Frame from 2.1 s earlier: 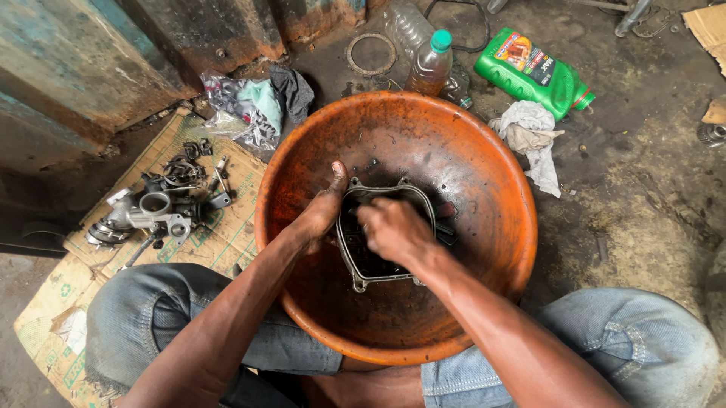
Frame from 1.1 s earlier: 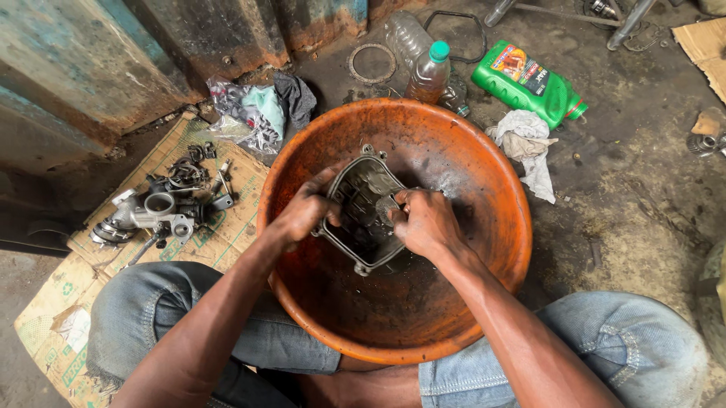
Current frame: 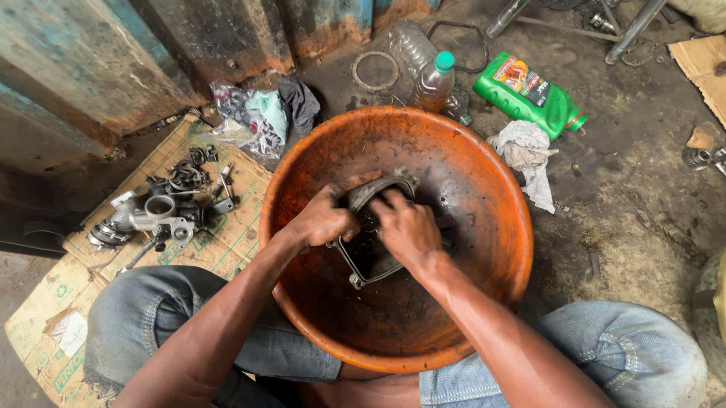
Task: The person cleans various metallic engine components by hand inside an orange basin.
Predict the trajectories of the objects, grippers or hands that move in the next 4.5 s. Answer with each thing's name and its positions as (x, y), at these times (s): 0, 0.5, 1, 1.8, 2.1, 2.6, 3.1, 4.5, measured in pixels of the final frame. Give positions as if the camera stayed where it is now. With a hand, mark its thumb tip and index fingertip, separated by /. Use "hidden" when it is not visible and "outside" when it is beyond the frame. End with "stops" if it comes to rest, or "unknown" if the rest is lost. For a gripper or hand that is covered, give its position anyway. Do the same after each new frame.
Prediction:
small flat cleaning brush: hidden hidden hidden hidden (360, 223) (375, 215) hidden (378, 227)
left hand: (350, 226)/(379, 176) (357, 232)/(390, 177) (360, 225)/(391, 179) (348, 221)/(362, 177) (331, 224)/(346, 179) (336, 219)/(356, 173) (345, 231)/(375, 176) (344, 224)/(365, 182)
right hand: (392, 214)/(374, 198) (387, 219)/(380, 213) (383, 219)/(378, 209) (374, 213)/(379, 191) (383, 239)/(367, 217) (384, 221)/(384, 206) (398, 227)/(385, 201) (411, 240)/(385, 223)

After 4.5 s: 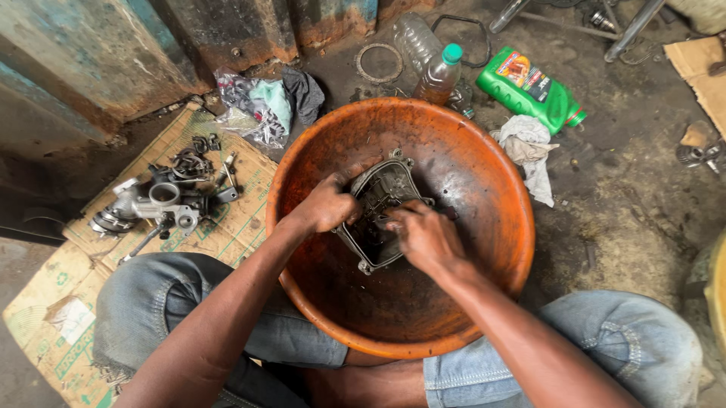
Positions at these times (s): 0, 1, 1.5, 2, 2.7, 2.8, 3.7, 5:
metal engine valve cover: (381, 212) (392, 214) (394, 211) (396, 212) (394, 214) (394, 212) (376, 208) (368, 181)
small flat cleaning brush: (386, 216) hidden hidden hidden hidden hidden (401, 207) (449, 169)
left hand: (355, 211)/(375, 170) (369, 214)/(380, 162) (370, 214)/(375, 165) (369, 217)/(371, 163) (371, 214)/(373, 160) (370, 215)/(374, 162) (350, 217)/(366, 163) (335, 196)/(337, 163)
right hand: (418, 230)/(392, 213) (393, 243)/(403, 229) (391, 236)/(403, 220) (393, 235)/(401, 225) (386, 235)/(398, 223) (391, 222)/(403, 220) (412, 223)/(418, 214) (455, 165)/(452, 179)

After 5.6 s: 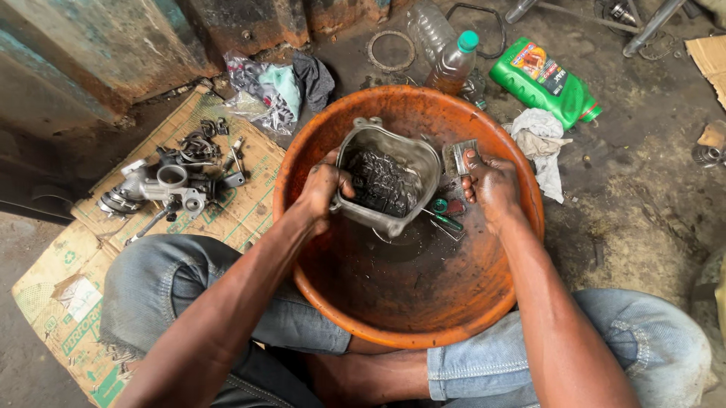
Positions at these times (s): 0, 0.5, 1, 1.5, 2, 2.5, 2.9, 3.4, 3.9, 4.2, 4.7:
metal engine valve cover: (386, 178) (385, 160) (398, 175) (398, 176) (392, 188) (392, 193) (408, 209) (413, 209) (416, 215) stops
left hand: (351, 190)/(356, 149) (342, 189)/(351, 142) (362, 197)/(370, 177) (360, 200)/(367, 138) (355, 201)/(359, 147) (359, 205)/(365, 148) (381, 211)/(399, 155) (384, 211)/(403, 159) (404, 205)/(424, 163) (408, 215)/(432, 171) (409, 206)/(432, 159)
right hand: (467, 151)/(466, 172) (471, 148)/(465, 165) (459, 166)/(453, 178) (472, 169)/(476, 177) (462, 160)/(477, 173) (420, 190)/(428, 198) (430, 209)/(432, 214) (434, 208)/(431, 213) (423, 220)/(424, 224) (417, 208)/(433, 208) (422, 212)/(427, 208)

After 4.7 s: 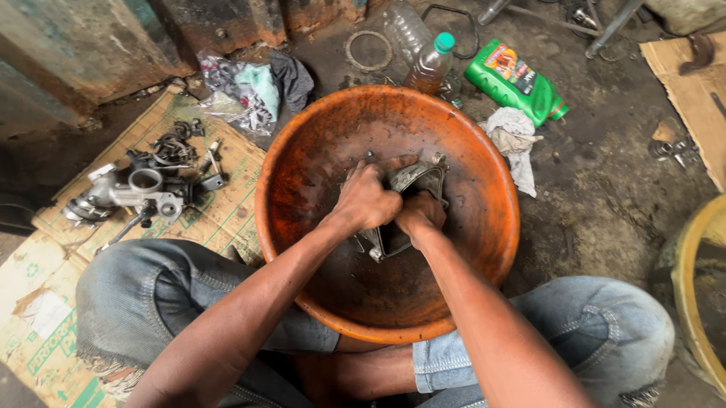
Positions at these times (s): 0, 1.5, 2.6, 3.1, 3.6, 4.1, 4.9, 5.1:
metal engine valve cover: (399, 207) (396, 174) (383, 213) (377, 203) (374, 211) (383, 205) (346, 206) (346, 203)
small flat cleaning brush: hidden (385, 200) hidden (401, 186) (406, 195) (410, 202) (380, 204) (360, 216)
left hand: (387, 201)/(408, 155) (369, 188)/(360, 156) (355, 212)/(341, 169) (368, 189)/(350, 165) (348, 209)/(346, 193) (379, 185)/(326, 163) (356, 176)/(339, 141) (346, 185)/(345, 155)
right hand: (399, 207)/(404, 203) (379, 203)/(393, 212) (397, 212)/(403, 212) (403, 198)/(410, 206) (401, 190)/(412, 214) (409, 192)/(413, 210) (378, 209)/(390, 218) (358, 219)/(367, 233)

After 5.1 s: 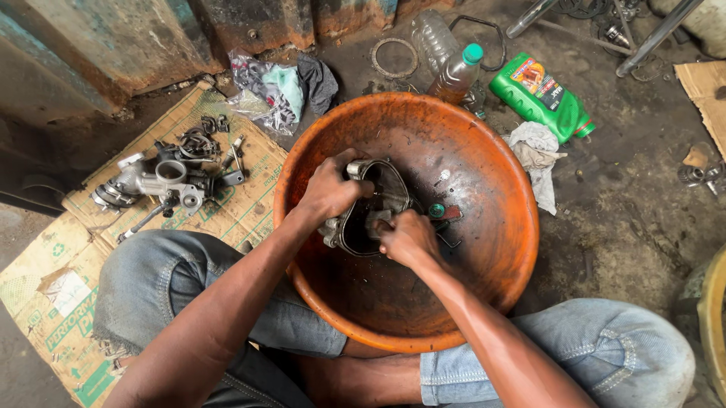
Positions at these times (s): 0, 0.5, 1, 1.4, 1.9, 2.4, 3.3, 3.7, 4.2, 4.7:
metal engine valve cover: (368, 209) (372, 213) (374, 214) (375, 217) (372, 214) (370, 210) (382, 213) stops
small flat cleaning brush: (380, 222) hidden hidden hidden hidden hidden hidden (383, 235) (389, 228) (395, 220)
left hand: (369, 191)/(370, 161) (372, 202)/(373, 165) (376, 204)/(375, 165) (375, 208)/(378, 167) (372, 205)/(377, 166) (369, 199)/(372, 165) (398, 199)/(383, 155) (385, 204)/(384, 167) (391, 208)/(387, 162) (384, 205)/(385, 165)
right hand: (378, 225)/(385, 240) (369, 235)/(375, 230) (375, 233)/(375, 231) (371, 233)/(369, 242) (368, 239)/(370, 249) (375, 232)/(386, 224) (406, 210)/(415, 204) (378, 246)/(387, 247) (391, 239)/(381, 237) (411, 212)/(402, 212)

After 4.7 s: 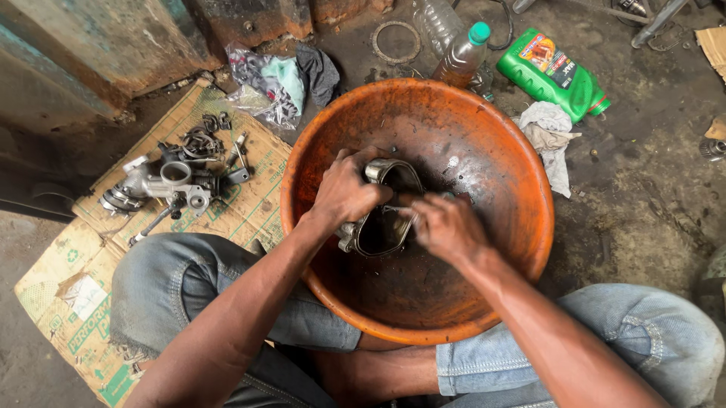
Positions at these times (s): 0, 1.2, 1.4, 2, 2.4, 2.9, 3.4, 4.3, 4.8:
small flat cleaning brush: (398, 212) (400, 208) (400, 207) (401, 204) (398, 212) (396, 222) (393, 232) (401, 234) (407, 204)
right hand: (414, 203)/(405, 203) (406, 200)/(409, 193) (418, 207)/(406, 200) (416, 202)/(403, 186) (411, 214)/(415, 215) (420, 203)/(411, 199) (421, 237)/(399, 222) (425, 242)/(405, 222) (430, 214)/(421, 196)

